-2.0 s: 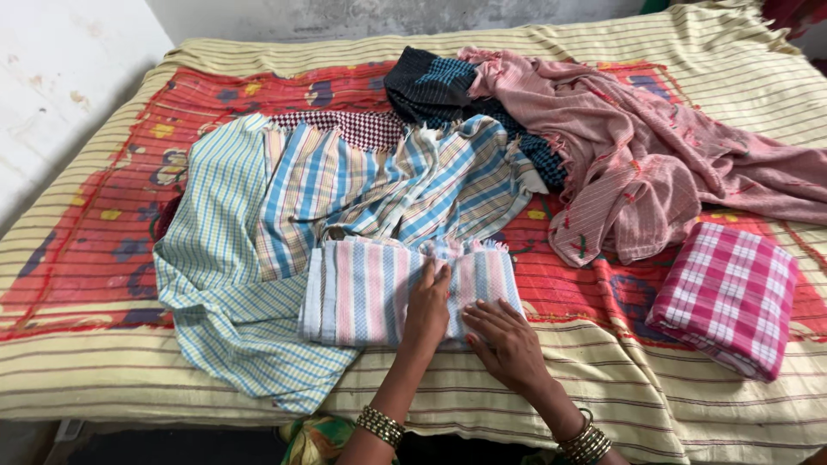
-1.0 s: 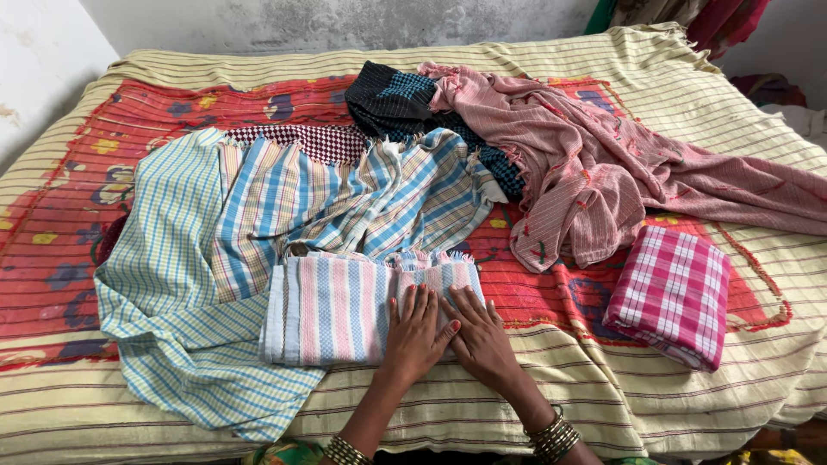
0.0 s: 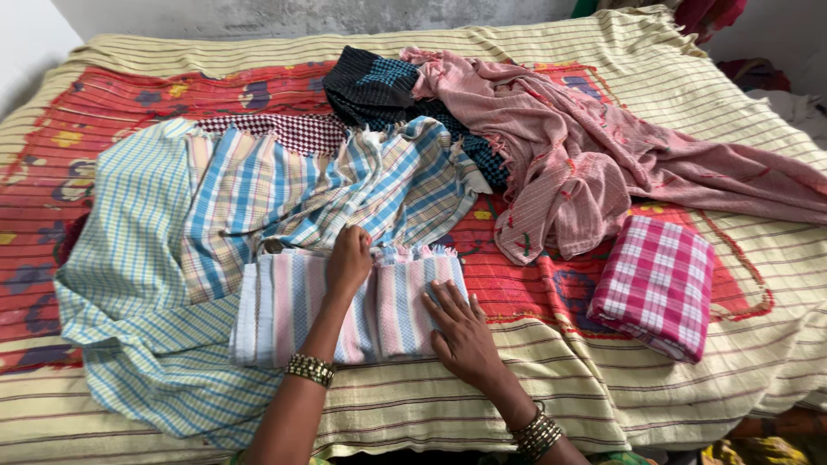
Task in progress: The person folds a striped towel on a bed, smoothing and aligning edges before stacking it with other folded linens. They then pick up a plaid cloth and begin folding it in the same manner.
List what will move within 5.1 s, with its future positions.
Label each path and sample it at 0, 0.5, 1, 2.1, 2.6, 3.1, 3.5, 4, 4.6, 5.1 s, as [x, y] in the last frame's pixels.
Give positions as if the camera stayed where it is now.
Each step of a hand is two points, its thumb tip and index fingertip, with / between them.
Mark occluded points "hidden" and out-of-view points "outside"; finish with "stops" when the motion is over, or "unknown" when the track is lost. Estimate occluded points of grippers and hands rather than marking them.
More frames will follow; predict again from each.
pink and blue striped towel: [351, 307] [351, 307] [353, 307] [356, 305] [358, 306] [420, 306] [428, 303] [391, 302] [388, 313] [381, 319]
left hand: [369, 239]/[366, 239] [394, 268]/[388, 263] [383, 252]/[380, 250] [421, 316]/[393, 286] [417, 315]/[394, 283] [445, 330]/[420, 290] [436, 339]/[419, 313] [354, 326]/[336, 301] [362, 316]/[344, 298] [358, 321]/[328, 297]
right hand: [434, 333]/[426, 292] [433, 335]/[426, 293] [435, 335]/[427, 293] [452, 311]/[467, 295] [432, 328]/[467, 311] [493, 296]/[532, 281] [484, 295]/[519, 271] [413, 337]/[423, 308] [372, 377]/[354, 360] [390, 353]/[388, 311]

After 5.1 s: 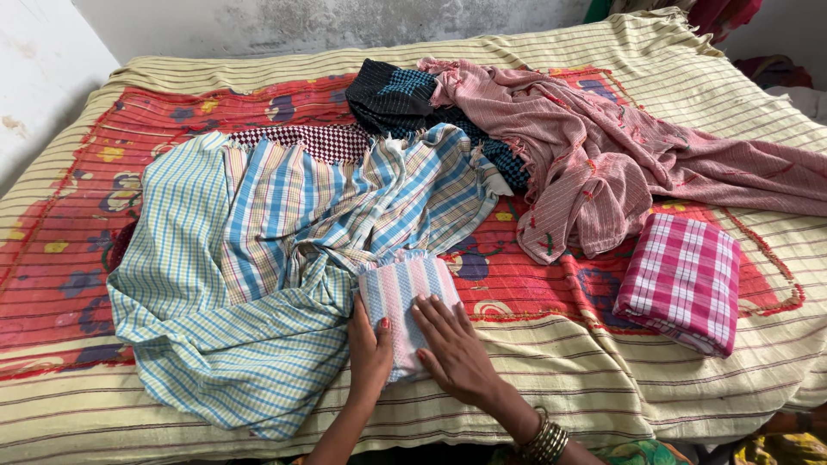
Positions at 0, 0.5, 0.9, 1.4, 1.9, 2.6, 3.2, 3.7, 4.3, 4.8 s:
pink and blue striped towel: [408, 315] [406, 312] [413, 317] [427, 313] [441, 311] [553, 242] [655, 269] [657, 268] [651, 266] [648, 264]
magenta checked folded cloth: [680, 283] [680, 283] [680, 283] [680, 283] [680, 283] [680, 283] [680, 283] [680, 283] [653, 323] [647, 328]
left hand: [386, 318]/[356, 296] [387, 319]/[348, 305] [386, 320]/[359, 308] [396, 319]/[381, 303] [414, 308]/[390, 283] [552, 262]/[550, 219] [643, 256]/[654, 237] [640, 249]/[641, 253] [619, 237]/[632, 249] [599, 254]/[609, 258]
right hand: [419, 346]/[416, 306] [442, 323]/[439, 295] [460, 313]/[463, 296] [468, 316]/[470, 285] [474, 334]/[493, 278] [631, 265]/[637, 238] [743, 286]/[752, 279] [734, 274]/[752, 280] [737, 276]/[731, 280] [744, 277]/[741, 272]

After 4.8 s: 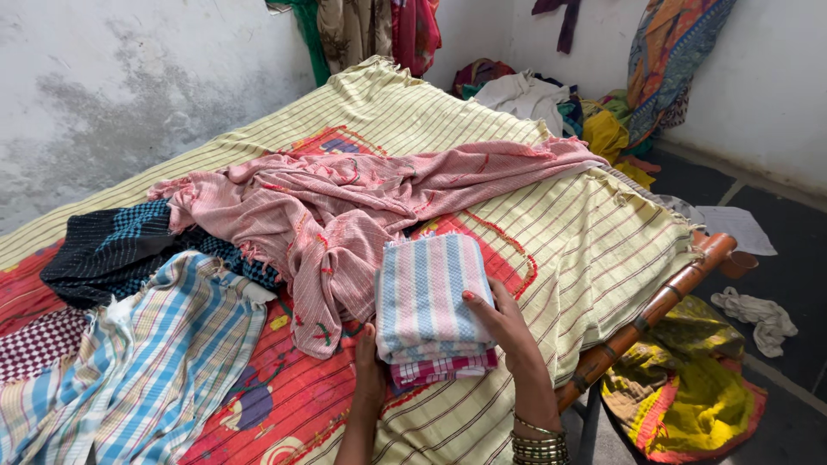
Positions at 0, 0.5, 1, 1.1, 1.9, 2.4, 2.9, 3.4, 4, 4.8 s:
pink and blue striped towel: [433, 296] [426, 335] [426, 339] [424, 341] [440, 333] [448, 327] stops
magenta checked folded cloth: [442, 369] [462, 408] [461, 411] [459, 412] [339, 334] stops
blue and beige plaid cloth: [142, 366] [142, 366] [142, 366] [142, 366] [142, 366] [142, 366] [142, 366] [142, 366] [103, 423] [108, 425]
left hand: [366, 326]/[385, 319] [373, 365]/[380, 373] [382, 368]/[356, 346] [381, 369]/[350, 349] [381, 389]/[354, 350] [266, 437]/[214, 425] [234, 415]/[198, 402] [237, 398]/[211, 373] [202, 374]/[200, 371] [125, 409]/[131, 407]
right hand: [467, 294]/[476, 281] [455, 326]/[455, 289] [450, 333]/[447, 292] [448, 332]/[444, 294] [357, 365]/[365, 317] [281, 442]/[276, 395] outside/[239, 427] [249, 424]/[232, 374] [228, 374]/[220, 350] [264, 337]/[261, 328]

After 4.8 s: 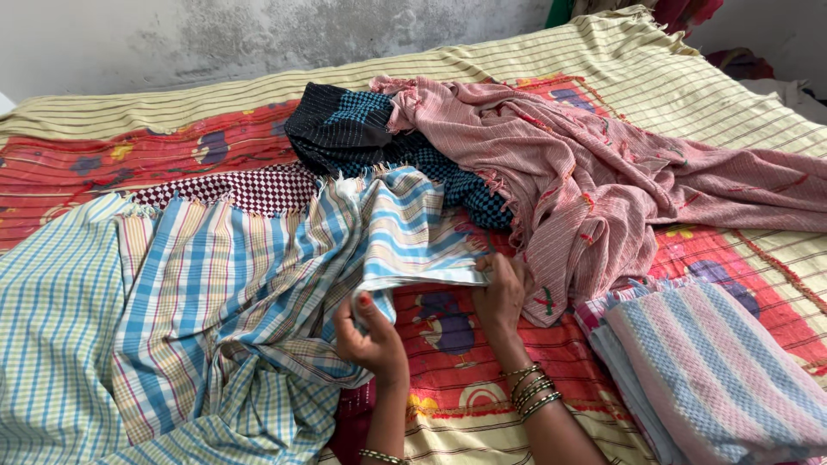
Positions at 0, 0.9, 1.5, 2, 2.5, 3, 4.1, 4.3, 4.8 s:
left hand: [368, 294]/[364, 292] [430, 278]/[428, 270] [432, 295]/[431, 279] [420, 280]/[413, 270] [418, 285]/[413, 272] [435, 287]/[427, 276] [395, 278]/[388, 275] [411, 287]/[407, 284] [425, 280]/[419, 273]
right hand: [478, 275]/[482, 265] [448, 289]/[446, 274] [492, 261]/[492, 250] [448, 290]/[448, 276] [435, 301]/[433, 261] [442, 280]/[444, 269] [413, 314]/[414, 294] [421, 306]/[426, 275] [487, 242]/[489, 233]

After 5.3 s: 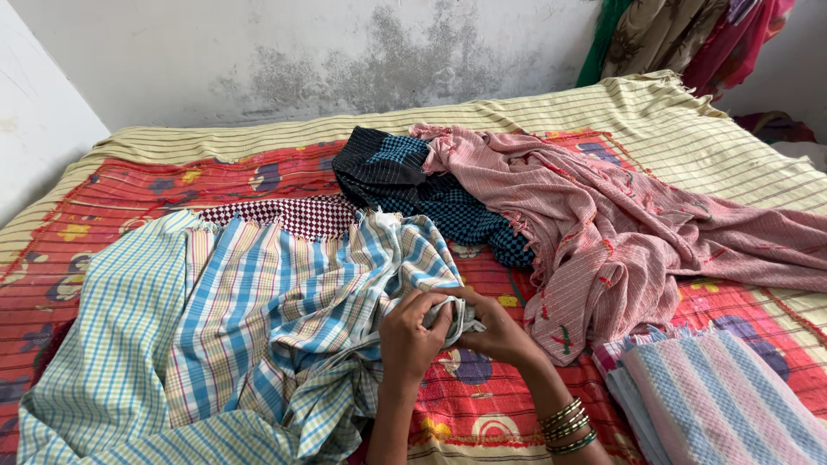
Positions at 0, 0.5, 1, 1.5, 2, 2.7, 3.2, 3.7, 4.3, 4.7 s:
blue and beige plaid cloth: [317, 307] [342, 298] [355, 286] [352, 287] [357, 291] [357, 299] [357, 299] [370, 294] [488, 332] [449, 385]
light green checked cloth: [114, 355] [114, 355] [114, 355] [114, 355] [114, 355] [114, 355] [114, 355] [136, 433] [164, 391] outside
left hand: [448, 306]/[443, 298] [463, 316]/[463, 301] [451, 305]/[443, 298] [445, 293]/[434, 283] [476, 314]/[472, 299] [486, 322]/[476, 288] [437, 405]/[419, 366] [295, 344]/[298, 329] [55, 416]/outside [421, 407]/[404, 360]
right hand: [440, 340]/[433, 295] [532, 278]/[529, 259] [577, 267]/[590, 244] [506, 321]/[492, 288] [493, 331]/[475, 273] [501, 318]/[486, 287] [511, 331]/[499, 303] [542, 303]/[537, 274] [750, 261]/[757, 250] [542, 357]/[524, 324]

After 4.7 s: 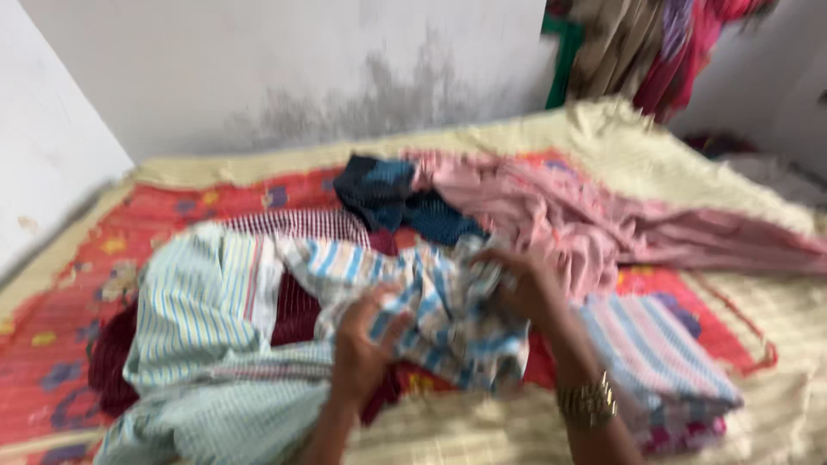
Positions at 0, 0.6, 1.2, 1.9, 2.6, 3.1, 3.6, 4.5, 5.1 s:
blue and beige plaid cloth: [426, 304] [429, 300] [395, 320] [404, 302] [469, 308] [456, 306] [384, 276] [422, 262] [418, 271]
left hand: [407, 313]/[395, 287] [417, 318]/[408, 309] [301, 298]/[295, 284] [429, 319]/[428, 289] [357, 285]/[343, 278] [242, 293]/[237, 275] [275, 286]/[259, 285] [389, 301]/[391, 284] [427, 339]/[416, 322]
right hand: [489, 282]/[474, 257] [508, 274]/[505, 248] [509, 242]/[515, 227] [438, 327]/[431, 287] [591, 279]/[603, 251] [634, 250]/[663, 237] [474, 224]/[480, 213] [493, 293]/[489, 294] [477, 315]/[479, 313]

